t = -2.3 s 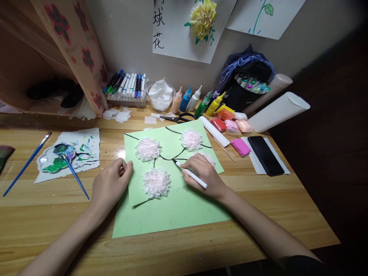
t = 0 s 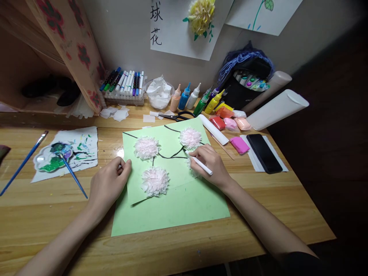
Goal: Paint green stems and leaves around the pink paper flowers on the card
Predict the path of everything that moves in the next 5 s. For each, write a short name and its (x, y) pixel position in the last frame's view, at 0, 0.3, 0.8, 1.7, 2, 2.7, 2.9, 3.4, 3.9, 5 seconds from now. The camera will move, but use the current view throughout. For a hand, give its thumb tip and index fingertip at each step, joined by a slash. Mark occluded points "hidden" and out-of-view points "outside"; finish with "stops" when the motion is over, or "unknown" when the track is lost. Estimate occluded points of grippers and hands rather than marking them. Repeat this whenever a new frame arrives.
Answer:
white marker with black tip: (200, 165) (198, 166) (201, 165) (194, 168) (202, 163) (201, 164) (201, 162) (197, 167) (198, 166) (152, 152)
right hand: (193, 159)/(192, 159) (191, 162)/(189, 162) (192, 160)/(191, 161) (188, 165)/(187, 165) (194, 158)/(193, 158) (193, 158)/(193, 158) (194, 157)/(193, 158) (190, 164)/(188, 164) (191, 163)/(190, 163) (148, 150)/(140, 152)

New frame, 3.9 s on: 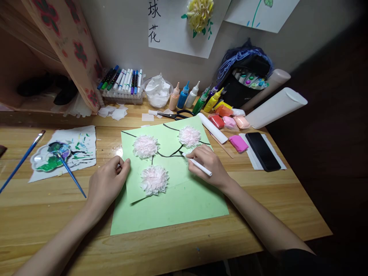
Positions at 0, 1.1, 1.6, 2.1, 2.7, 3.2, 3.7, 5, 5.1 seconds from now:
white marker with black tip: (197, 165) (151, 151) (135, 145) (122, 119) hidden hidden hidden hidden hidden
small marker cap: hidden (118, 153) (113, 161) (92, 130) hidden hidden hidden hidden hidden
thin blue paintbrush: (72, 175) (72, 175) (72, 175) (72, 175) (72, 175) (74, 174) (79, 153) (134, 141) (129, 144)
small flower-shaped paint palette: (50, 156) (50, 156) (50, 156) (50, 156) (50, 156) (50, 156) (56, 162) (102, 153) (102, 153)
left hand: (129, 162)/(121, 173) (118, 157)/(125, 148) (110, 162)/(120, 166) (81, 144)/(97, 141) (66, 171)/(76, 176) (24, 159)/(32, 164) (36, 161)/(36, 168) (88, 152)/(86, 159) (87, 152)/(85, 159)
right hand: (190, 161)/(189, 162) (146, 149)/(138, 151) (123, 145)/(124, 153) (113, 116)/(114, 122) (113, 102)/(107, 104) (70, 192)/(80, 189) (62, 172)/(49, 181) (124, 146)/(115, 148) (123, 146)/(114, 149)

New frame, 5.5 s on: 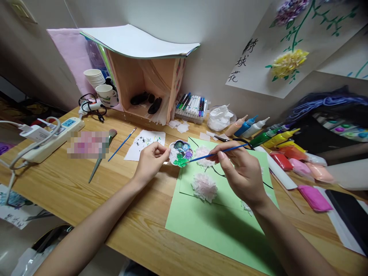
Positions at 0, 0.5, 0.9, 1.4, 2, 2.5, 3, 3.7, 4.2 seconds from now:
thin blue paintbrush: (216, 153) (219, 152) (220, 152) (219, 151) (247, 132) (285, 121) (305, 120) (217, 140) (210, 143)
small flower-shaped paint palette: (181, 153) (181, 154) (182, 155) (181, 155) (159, 144) (156, 144) stops
left hand: (173, 150)/(167, 154) (174, 150)/(168, 154) (175, 151)/(169, 155) (176, 150)/(168, 155) (155, 140)/(151, 144) (169, 150)/(168, 158) (191, 176)/(184, 181) (186, 172)/(190, 163) (186, 173)/(190, 163)
right hand: (216, 154)/(210, 155) (220, 152)/(213, 153) (221, 151)/(215, 153) (223, 149)/(216, 151) (266, 128)/(259, 129) (314, 121)/(305, 121) (344, 119)/(324, 120) (220, 140)/(216, 142) (212, 144)/(209, 145)

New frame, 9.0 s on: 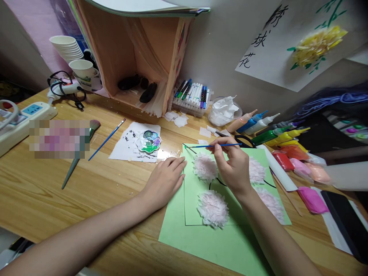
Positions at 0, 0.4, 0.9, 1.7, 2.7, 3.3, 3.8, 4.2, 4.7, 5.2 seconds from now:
thin blue paintbrush: (213, 146) (212, 146) (228, 145) (185, 142) (175, 147) (177, 146) (217, 125) (281, 113) hidden (340, 150)
green card with pink paper flowers: (230, 186) (230, 186) (230, 186) (230, 186) (230, 186) (230, 186) (230, 186) (230, 186) (233, 187) (215, 207)
left hand: (184, 175)/(188, 164) (184, 175)/(188, 164) (175, 163)/(179, 158) (139, 139)/(139, 143) (142, 138)/(141, 142) (142, 138)/(142, 142) (141, 138)/(142, 140) (163, 151)/(161, 162) (192, 179)/(185, 181) (176, 167)/(174, 170)
right hand: (215, 145)/(211, 147) (215, 145)/(211, 147) (233, 142)/(221, 143) (191, 142)/(184, 142) (179, 147)/(173, 149) (180, 146)/(174, 148) (215, 124)/(211, 126) (283, 109)/(271, 112) outside (347, 148)/(325, 147)

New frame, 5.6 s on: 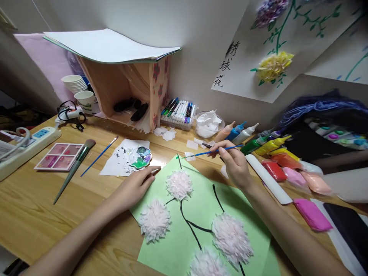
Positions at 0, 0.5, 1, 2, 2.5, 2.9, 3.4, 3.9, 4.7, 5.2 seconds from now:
thin blue paintbrush: (213, 151) (206, 150) (206, 155) (206, 155) (205, 156) (206, 154) (207, 154) (205, 155) (207, 155) (213, 142)
left hand: (156, 176)/(161, 167) (157, 179)/(165, 169) (158, 179)/(164, 169) (158, 179)/(164, 169) (158, 179)/(165, 169) (158, 179)/(165, 169) (158, 179)/(165, 169) (158, 179)/(165, 169) (158, 179)/(165, 170) (149, 169)/(154, 165)
right hand: (219, 148)/(211, 152) (211, 149)/(205, 152) (208, 155)/(203, 157) (208, 156)/(202, 157) (207, 156)/(202, 158) (208, 155)/(202, 157) (208, 156)/(202, 157) (208, 156)/(202, 158) (209, 156)/(203, 158) (216, 141)/(208, 143)

